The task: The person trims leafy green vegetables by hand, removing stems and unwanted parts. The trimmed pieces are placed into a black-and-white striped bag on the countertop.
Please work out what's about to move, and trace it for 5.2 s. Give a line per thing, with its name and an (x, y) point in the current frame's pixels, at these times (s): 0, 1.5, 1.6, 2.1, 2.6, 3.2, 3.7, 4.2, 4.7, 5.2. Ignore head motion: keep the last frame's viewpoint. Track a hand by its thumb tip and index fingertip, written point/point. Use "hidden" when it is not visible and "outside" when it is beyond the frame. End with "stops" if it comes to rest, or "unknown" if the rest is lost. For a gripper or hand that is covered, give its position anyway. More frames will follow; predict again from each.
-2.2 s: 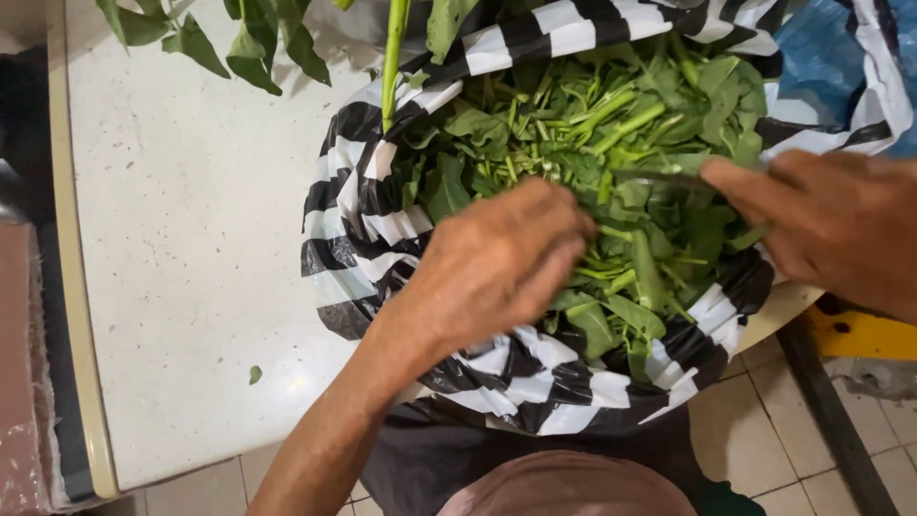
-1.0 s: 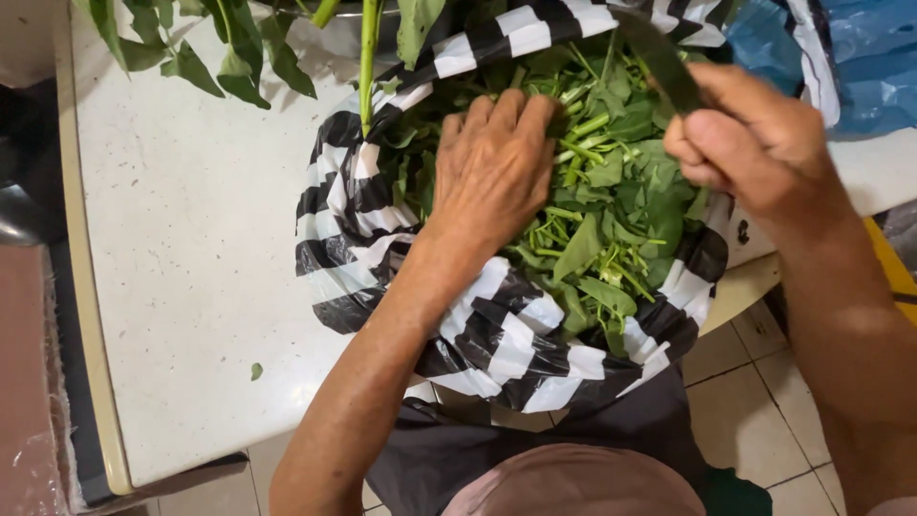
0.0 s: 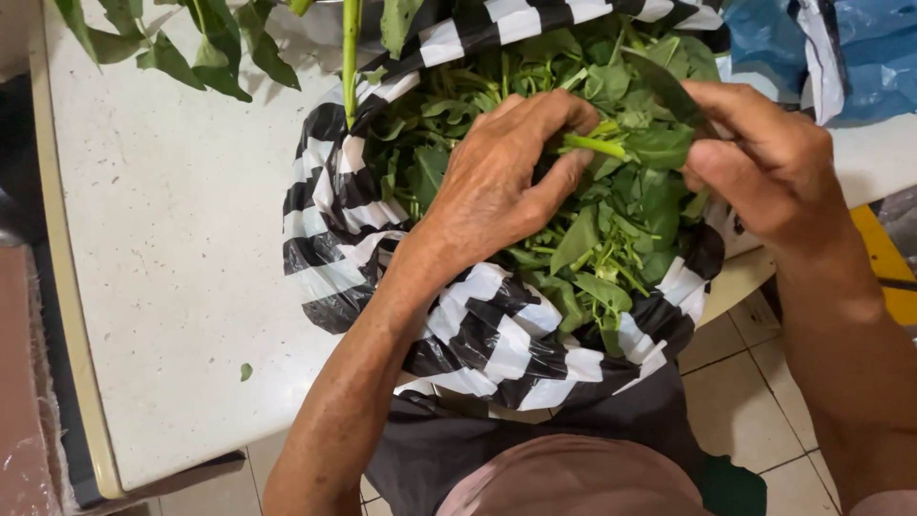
small knife with wooden handle: (681, 100) (697, 92) (679, 107) (606, 84) (625, 207) (615, 189) (615, 223) (616, 258) (616, 295) (592, 124)
black-and-white striped plastic bag: (509, 226) (509, 226) (509, 226) (518, 237) (504, 237) (499, 216) (485, 212) (488, 215) (499, 219) (489, 209)
pile of trimmed leafy greens: (587, 186) (582, 177) (584, 177) (577, 184) (584, 183) (563, 174) (543, 181) (549, 177) (544, 178) (531, 162)
left hand: (583, 160)/(582, 123) (469, 150)/(469, 96) (458, 135)/(468, 74) (416, 90)/(429, 67) (415, 98)/(425, 67) (520, 401)/(515, 326) (483, 392)/(494, 372) (486, 397)/(499, 379) (495, 416)/(509, 393) (496, 424)/(506, 406)
right hand: (702, 154)/(678, 99) (707, 106)/(689, 66) (688, 118)/(672, 91) (635, 89)/(624, 65) (684, 239)/(650, 187) (684, 214)/(636, 180) (665, 212)/(623, 169) (719, 54)/(701, 34) (690, 314)/(653, 275) (632, 140)/(609, 115)

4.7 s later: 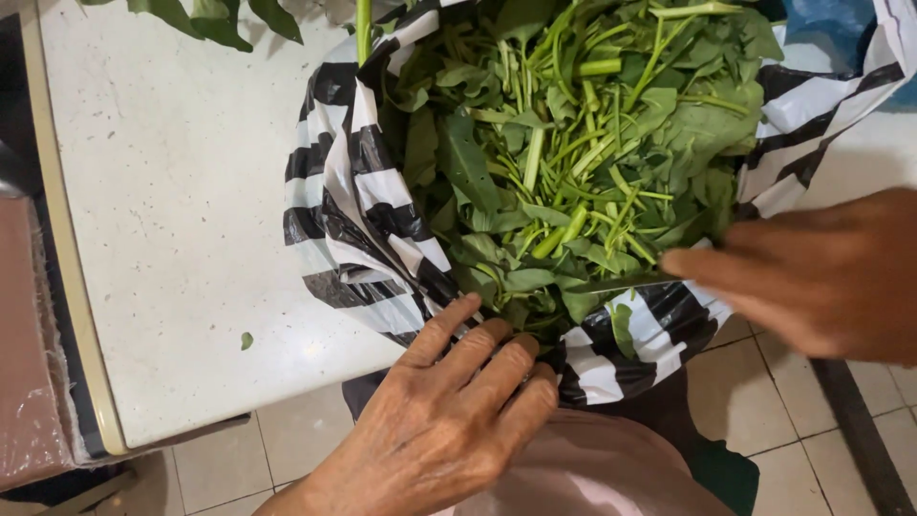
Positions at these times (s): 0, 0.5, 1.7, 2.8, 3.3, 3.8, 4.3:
small knife with wooden handle: (645, 281) (637, 92) (722, 209) (771, 68) (733, 73) (724, 262) (723, 192)
black-and-white striped plastic bag: (530, 198) (522, 187) (552, 199) (552, 199) (552, 199) (542, 179) (532, 184)
pile of trimmed leafy greens: (573, 151) (561, 133) (610, 141) (619, 132) (615, 136) (582, 140) (582, 140)
left hand: (516, 406)/(532, 384) (517, 416)/(528, 398) (549, 164)/(534, 149) (549, 67)/(568, 38) (591, 102)/(589, 85) (624, 409)/(596, 358) (613, 435)/(617, 416)
right hand: (723, 306)/(688, 263) (682, 113)/(657, 83) (752, 247)/(720, 196) (814, 89)/(791, 57) (768, 113)/(742, 63) (793, 270)/(763, 247) (793, 212)/(748, 178)

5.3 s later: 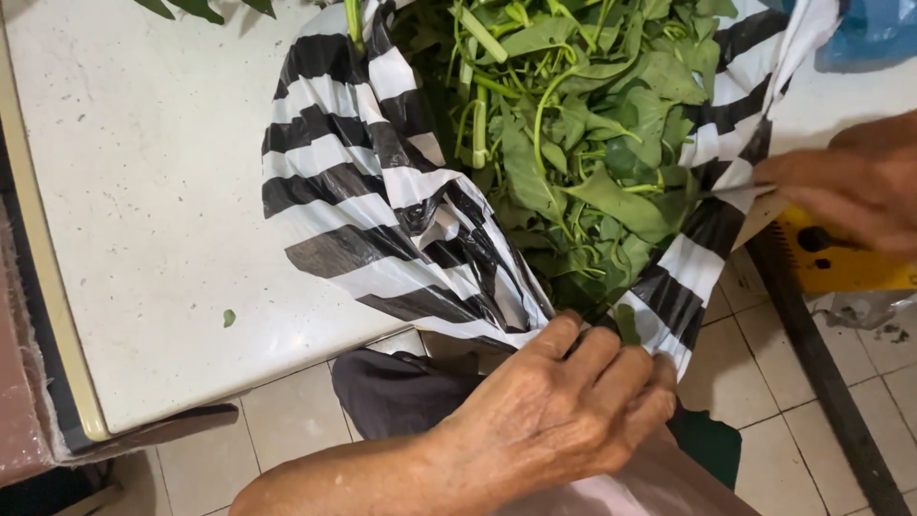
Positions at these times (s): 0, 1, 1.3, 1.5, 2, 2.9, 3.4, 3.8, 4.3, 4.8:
small knife with wooden handle: (728, 191) (796, 100) (813, 83) (793, 96) (788, 70) (646, 160) (632, 162) (644, 136) (652, 150) (642, 118)
pile of trimmed leafy greens: (573, 129) (581, 108) (592, 113) (614, 122) stops
thin branching stem with leaves: hidden hidden (652, 146) (609, 128) (613, 110) (619, 103) (622, 117) (649, 127) (648, 127) (665, 105)
left hand: (622, 401)/(648, 367) (618, 193)/(639, 172) (626, 143)/(633, 134) (593, 89)/(621, 97) (576, 80)/(605, 83) (586, 78)/(601, 89) (601, 96)/(612, 109) (625, 116)/(635, 123) (622, 111)/(634, 121) (649, 159)/(625, 141)
right hand: (773, 195)/(745, 164) (849, 122)/(806, 111) (851, 119)/(808, 111) (827, 120)/(777, 122) (830, 137)/(818, 69) (663, 191)/(663, 126) (655, 191)/(657, 131) (667, 179)/(670, 120) (675, 184)/(675, 126) (673, 151)/(691, 99)

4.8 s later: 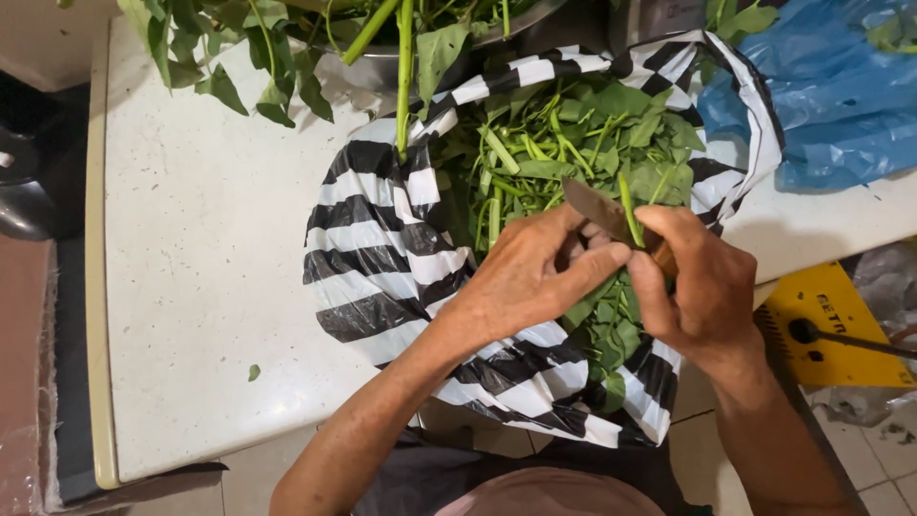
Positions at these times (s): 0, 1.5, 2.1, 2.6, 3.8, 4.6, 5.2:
small knife with wooden handle: (613, 221) (632, 165) (551, 300) (638, 212) hidden (594, 314) (556, 264)
black-and-white striped plastic bag: (513, 247) (513, 247) (517, 244) (506, 251) (509, 265) (505, 250) (511, 247)
pile of trimmed leafy greens: (573, 193) (580, 217) (568, 216) (578, 225) stops
left hand: (617, 253)/(600, 237) (525, 197)/(511, 203) (487, 402)/(483, 366) (455, 425)/(471, 408) (516, 297)/(513, 288) (462, 333)/(454, 319) (481, 359)/(486, 329)
right hand: (640, 247)/(648, 210) (663, 189)/(649, 139) (592, 313)/(566, 286) (692, 246)/(665, 216) (626, 341)/(603, 299) (646, 338)/(620, 294) (604, 281)/(598, 252)

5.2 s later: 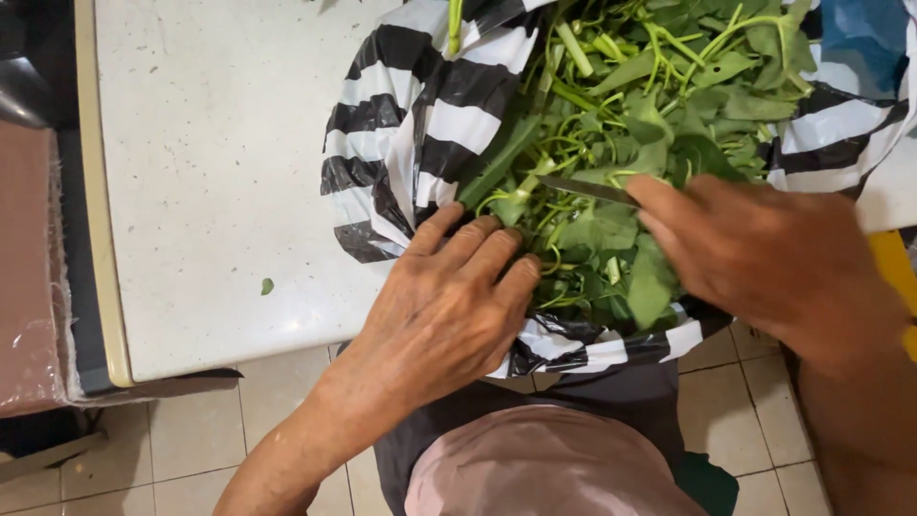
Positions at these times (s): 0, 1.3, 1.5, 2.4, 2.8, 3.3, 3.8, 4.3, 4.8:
small knife with wooden handle: (605, 192) (764, 80) (789, 63) (763, 67) (777, 76) (825, 49) (855, 43) (861, 51) (846, 55)
black-and-white striped plastic bag: (570, 165) (588, 180) stops
pile of trimmed leafy greens: (630, 143) (646, 174) (645, 171) (647, 161) (626, 165) (624, 167) (630, 165) (632, 158) (652, 169)
left hand: (515, 296)/(525, 263) (571, 106)/(612, 69) (570, 108)/(632, 46) (537, 202)/(581, 154) (573, 50)/(571, 56) (588, 41)/(601, 22) (606, 96)/(640, 61) (503, 188)/(522, 172) (607, 163)/(602, 137)
right hand: (660, 215)/(657, 179) (797, 115)/(785, 78) (808, 94)/(794, 55) (779, 101)/(779, 63) (794, 111)/(792, 75) (828, 94)/(813, 65) (856, 91)/(830, 60) (857, 95)/(829, 59) (846, 98)/(823, 69)

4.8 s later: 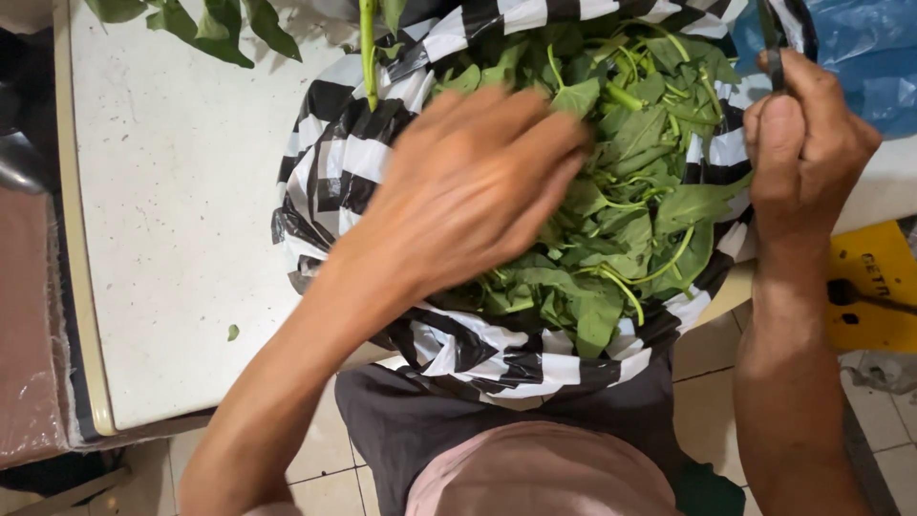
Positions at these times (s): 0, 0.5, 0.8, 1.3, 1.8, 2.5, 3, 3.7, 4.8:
small knife with wooden handle: (774, 57) (767, 50) (794, 54) (639, 96) (705, 92) (703, 209) (651, 236) (655, 244) (600, 221)
pile of trimmed leafy greens: (595, 179) (592, 180) (565, 137) stops
thick green stem piece: (623, 96) (627, 80) (629, 69) (637, 92) (650, 105) (644, 194) (635, 231) (642, 223) (617, 215)
left hand: (549, 178)/(544, 154) (606, 81)/(615, 51) (610, 77)/(622, 61) (622, 118)/(614, 104) (615, 144)/(631, 123) (592, 205)/(609, 177) (587, 221)/(604, 206) (570, 208)/(586, 165) (564, 173)/(590, 186)
right hand: (776, 97)/(759, 71) (774, 91)/(763, 61) (784, 89)/(773, 50) (683, 152)/(662, 80) (726, 132)/(682, 89) (730, 245)/(670, 203) (691, 268)/(646, 214) (682, 275)/(663, 228) (624, 242)/(628, 193)

